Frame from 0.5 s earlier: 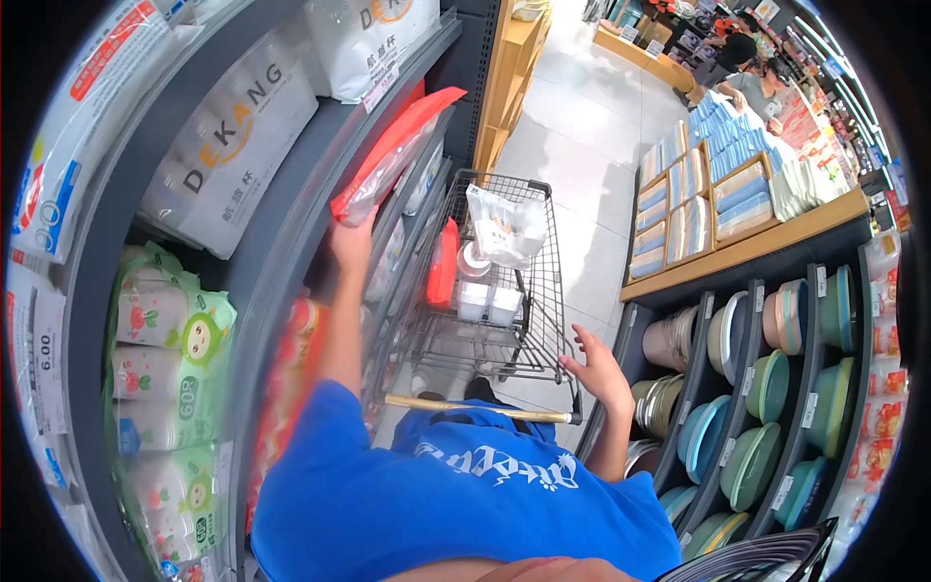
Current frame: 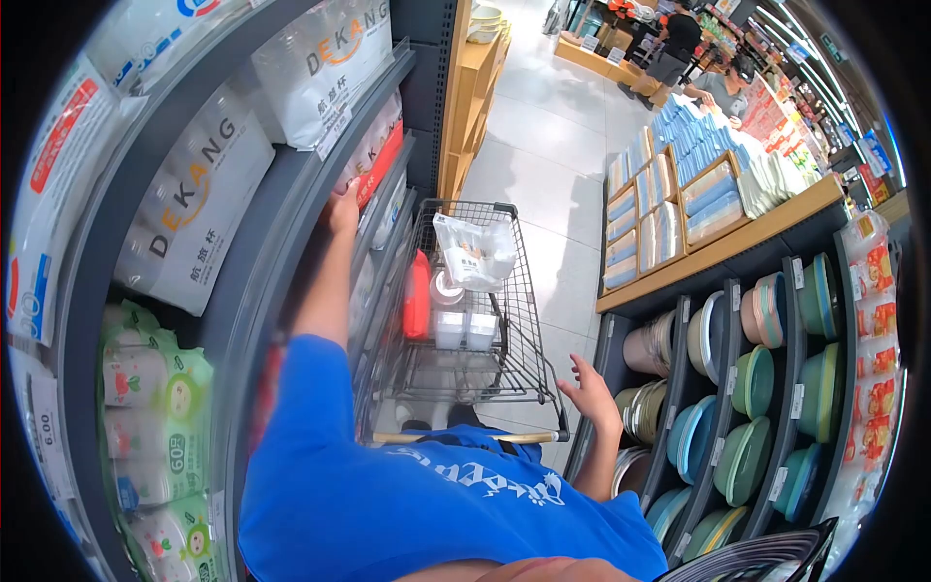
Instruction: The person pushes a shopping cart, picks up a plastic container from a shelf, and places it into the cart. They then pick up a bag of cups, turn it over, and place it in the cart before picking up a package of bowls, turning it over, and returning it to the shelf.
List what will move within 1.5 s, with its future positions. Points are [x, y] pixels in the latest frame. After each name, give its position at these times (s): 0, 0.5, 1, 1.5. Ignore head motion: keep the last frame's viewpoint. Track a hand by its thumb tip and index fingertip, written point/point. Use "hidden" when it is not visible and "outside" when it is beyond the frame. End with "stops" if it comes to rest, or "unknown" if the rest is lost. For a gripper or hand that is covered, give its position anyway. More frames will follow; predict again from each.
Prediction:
wire shopping cart: [473, 320] [473, 320] [432, 345] [424, 383]
left hand: [356, 179]/[327, 188] [367, 196]/[336, 207] [420, 431]/[417, 409] [393, 423]/[386, 403]
right hand: [559, 384]/[574, 355] [546, 406]/[565, 389] [522, 412]/[546, 396] [504, 429]/[520, 413]

